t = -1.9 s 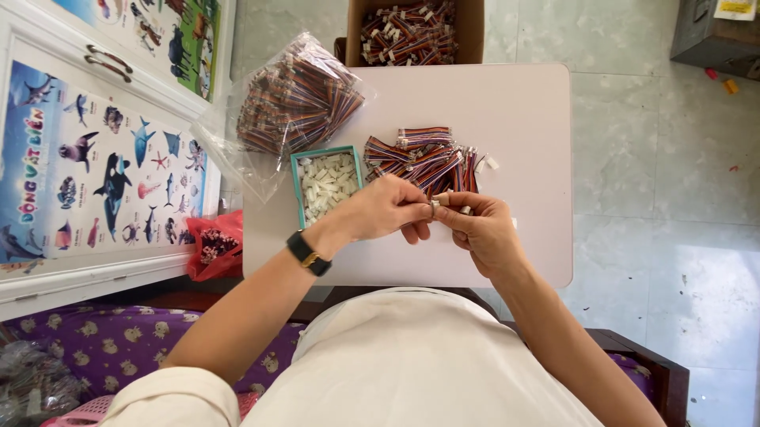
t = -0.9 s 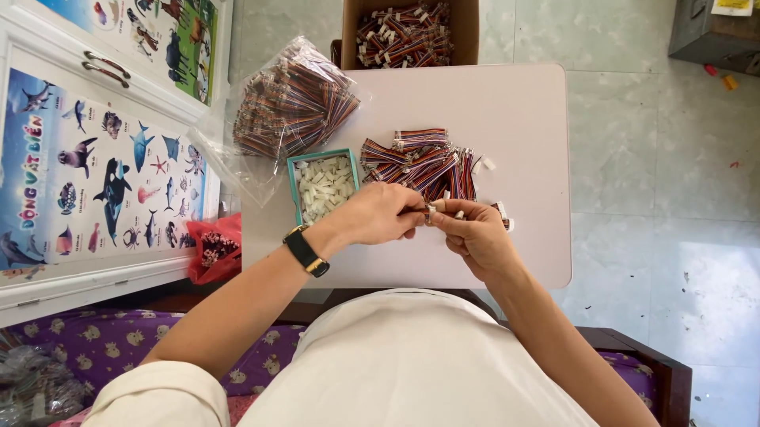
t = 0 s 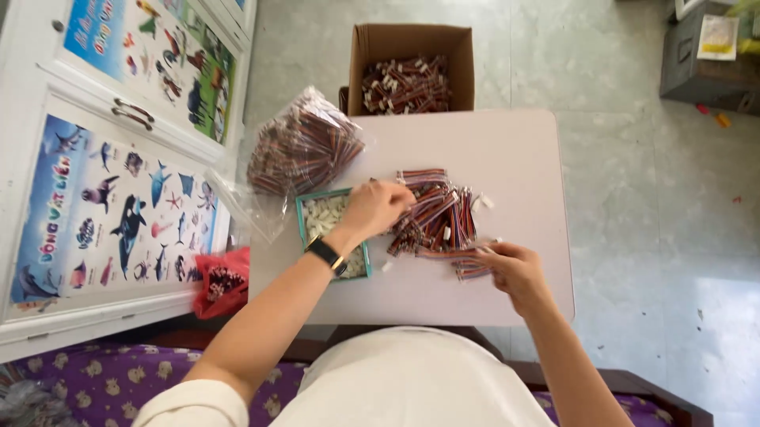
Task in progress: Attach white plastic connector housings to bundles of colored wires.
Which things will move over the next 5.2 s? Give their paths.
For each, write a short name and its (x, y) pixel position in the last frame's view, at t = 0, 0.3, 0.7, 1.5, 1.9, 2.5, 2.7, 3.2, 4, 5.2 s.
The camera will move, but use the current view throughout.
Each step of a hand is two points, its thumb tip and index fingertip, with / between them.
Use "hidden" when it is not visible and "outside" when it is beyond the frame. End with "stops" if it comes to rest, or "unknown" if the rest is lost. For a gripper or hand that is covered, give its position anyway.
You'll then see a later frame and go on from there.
multicolored wire bundle: (451, 254) (484, 261) hidden hidden hidden hidden hidden hidden hidden hidden
multicolored wire bundle: hidden hidden hidden hidden (408, 192) (405, 181) (396, 177) (417, 170) (415, 223) (408, 245)
white connector housing: (483, 250) (511, 261) hidden hidden hidden hidden hidden hidden hidden hidden
left hand: (411, 206)/(413, 208) (405, 183)/(405, 182) (407, 188)/(406, 195) (409, 188)/(401, 182) (414, 185)/(411, 184) (408, 195)/(404, 191) (399, 193)/(396, 187) (424, 212)/(418, 211) (417, 201)/(428, 198) (425, 230)/(434, 229)
right hand: (476, 258)/(479, 254) (516, 257)/(518, 253) (451, 230)/(447, 236) (433, 236)/(433, 252) (425, 212)/(421, 225) (407, 223)/(409, 227) (417, 213)/(423, 211) (424, 195)/(426, 197) (437, 238)/(432, 237) (429, 207)/(424, 212)

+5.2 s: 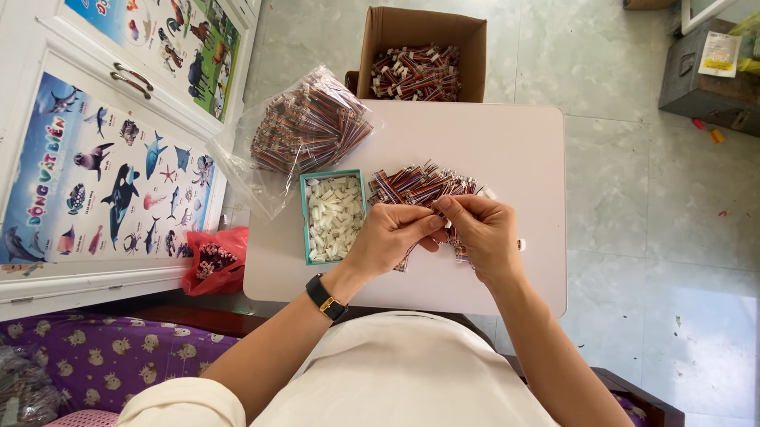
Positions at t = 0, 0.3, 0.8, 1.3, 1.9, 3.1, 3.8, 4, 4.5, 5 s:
multicolored wire bundle: (418, 235) (417, 235) (421, 245) (417, 248) (420, 251) (447, 235) (442, 234) (456, 228) (494, 241) (506, 241)
multicolored wire bundle: (403, 262) (403, 262) (403, 262) (403, 262) (403, 262) (403, 262) (403, 262) (404, 260) (408, 256) (428, 227)
white connector housing: hidden (461, 212) (457, 238) (459, 238) (457, 245) (459, 236) (465, 236) (466, 231) (522, 244) (530, 247)
left hand: (437, 221)/(446, 221) (429, 218)/(441, 221) (444, 248)/(446, 253) (445, 246)/(446, 250) (445, 252)/(446, 251) (448, 243)/(446, 259) (451, 238)/(448, 231) (449, 234)/(443, 236) (412, 242)/(398, 244) (431, 235)/(421, 244)
right hand: (444, 198)/(437, 203) (464, 219)/(454, 190) (464, 241)/(457, 228) (466, 240)/(459, 225) (463, 243)/(458, 230) (454, 238)/(458, 231) (464, 234)/(464, 229) (465, 231)/(465, 226) (524, 237)/(525, 234) (435, 254)/(428, 253)

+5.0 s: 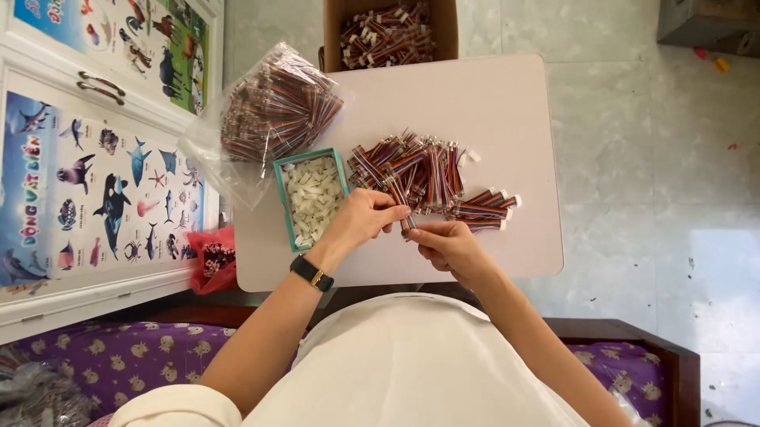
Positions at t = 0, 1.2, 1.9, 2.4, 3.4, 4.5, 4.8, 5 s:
multicolored wire bundle: (401, 206) (392, 228) (386, 237) (388, 232) (383, 243) (400, 224) (400, 217) (413, 218)
white connector housing: hidden hidden (416, 216) (418, 233) (417, 232) (414, 225) (415, 217) (427, 218)
left hand: (406, 214)/(398, 224) (413, 208)/(416, 213) (406, 228)/(409, 236) (406, 238)/(411, 246) (404, 245)/(408, 244) (407, 233)/(408, 251) (405, 227)/(404, 241) (416, 223)/(419, 240)
right hand: (413, 233)/(408, 232) (418, 189)/(415, 191) (426, 219)/(417, 209) (421, 233)/(410, 211) (428, 233)/(419, 217) (414, 230)/(416, 218) (413, 227)/(416, 217) (426, 223)/(429, 215)

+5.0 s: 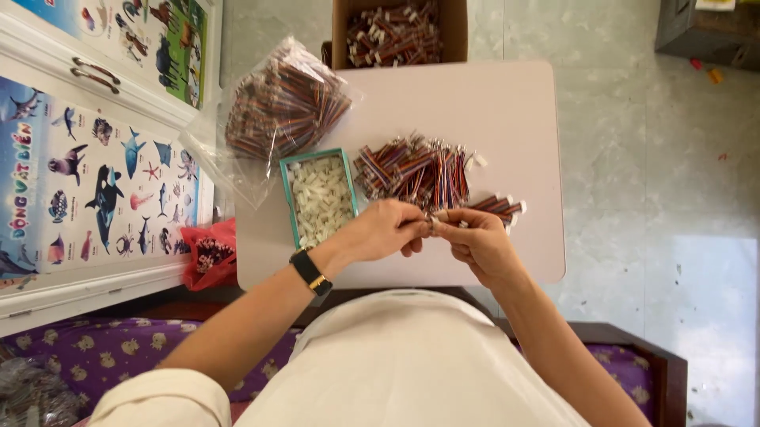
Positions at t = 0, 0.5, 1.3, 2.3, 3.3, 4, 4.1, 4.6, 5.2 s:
multicolored wire bundle: hidden hidden hidden (386, 160) (383, 186) (388, 228) (385, 231) (381, 221) (376, 236)
handful of white connector housings: hidden hidden hidden (416, 218) hidden (438, 220) (435, 222) (430, 217) (430, 226)
left hand: (424, 227)/(425, 243) (273, 209)/(276, 205) (273, 211)/(277, 202) (370, 161)/(381, 159) (390, 207)/(396, 201) (405, 212)/(416, 220) (403, 212)/(413, 223) (398, 197)/(406, 202) (393, 222)/(400, 220)
right hand: (433, 227)/(436, 219) (456, 194)/(448, 187) (290, 216)/(290, 205) (414, 181)/(396, 190) (387, 223)/(377, 219) (413, 188)/(405, 194) (406, 184)/(397, 195) (405, 177)/(400, 183) (407, 208)/(393, 195)

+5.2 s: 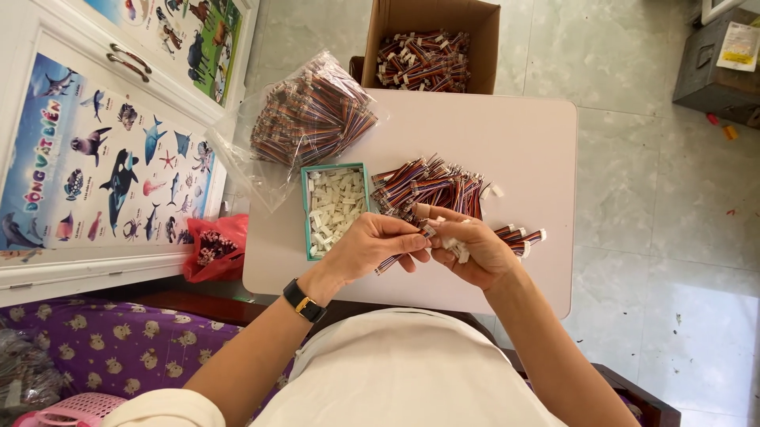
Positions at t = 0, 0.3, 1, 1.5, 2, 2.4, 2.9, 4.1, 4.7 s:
multicolored wire bundle: (401, 251) (382, 244) (368, 223) (364, 239) (372, 241) (370, 238) (409, 230) (401, 223) (400, 225)
white connector housing: (430, 228) (406, 222) (390, 217) (408, 225) (414, 228) (415, 227) (421, 227) stops
handful of white connector housings: (455, 247) (436, 236) (418, 223) (449, 235) (458, 239) (458, 240) (457, 245) stops
left hand: (422, 241)/(429, 239) (401, 230)/(404, 231) (371, 235)/(377, 233) (390, 237)/(393, 240) (400, 244)/(402, 243) (401, 237)/(404, 236) (414, 230)/(414, 249) (410, 232)/(404, 231) (414, 230)/(405, 232)
right hand: (434, 227)/(419, 210) (408, 217)/(404, 210) (394, 215)/(382, 208) (418, 225)/(412, 213) (424, 226)/(419, 215) (424, 228)/(420, 215) (424, 229)/(426, 219) stops

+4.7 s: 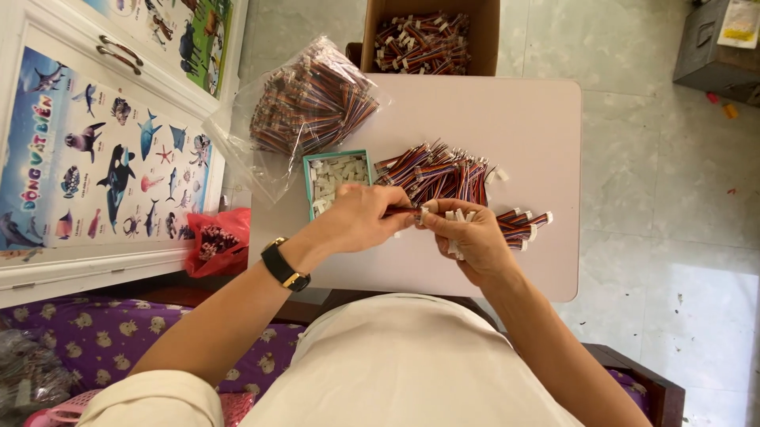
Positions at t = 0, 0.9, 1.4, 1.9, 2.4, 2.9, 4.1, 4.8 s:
multicolored wire bundle: (401, 211) (494, 233) hidden hidden hidden hidden hidden hidden
multicolored wire bundle: hidden (430, 177) (440, 197) (428, 218) (409, 215) (405, 239) (352, 239) (345, 234)
white connector housing: (423, 215) (518, 223) hidden hidden hidden hidden hidden hidden
handful of white connector housings: (456, 234) (538, 245) (463, 236) (465, 254) (450, 241) (473, 233) (426, 227) (430, 222)
left hand: (416, 215)/(407, 218) (424, 185)/(415, 177) (430, 199)/(429, 192) (409, 174)/(418, 199) (419, 208)/(424, 205) (422, 220)/(432, 219) (372, 224)/(379, 228) (370, 227)/(374, 232)
right hand: (425, 215)/(427, 209) (514, 227)/(522, 222) (446, 206)/(445, 215) (441, 236)/(437, 243) (421, 246)/(424, 249) (442, 209)/(437, 211) (395, 216)/(386, 208) (397, 214)/(389, 205)

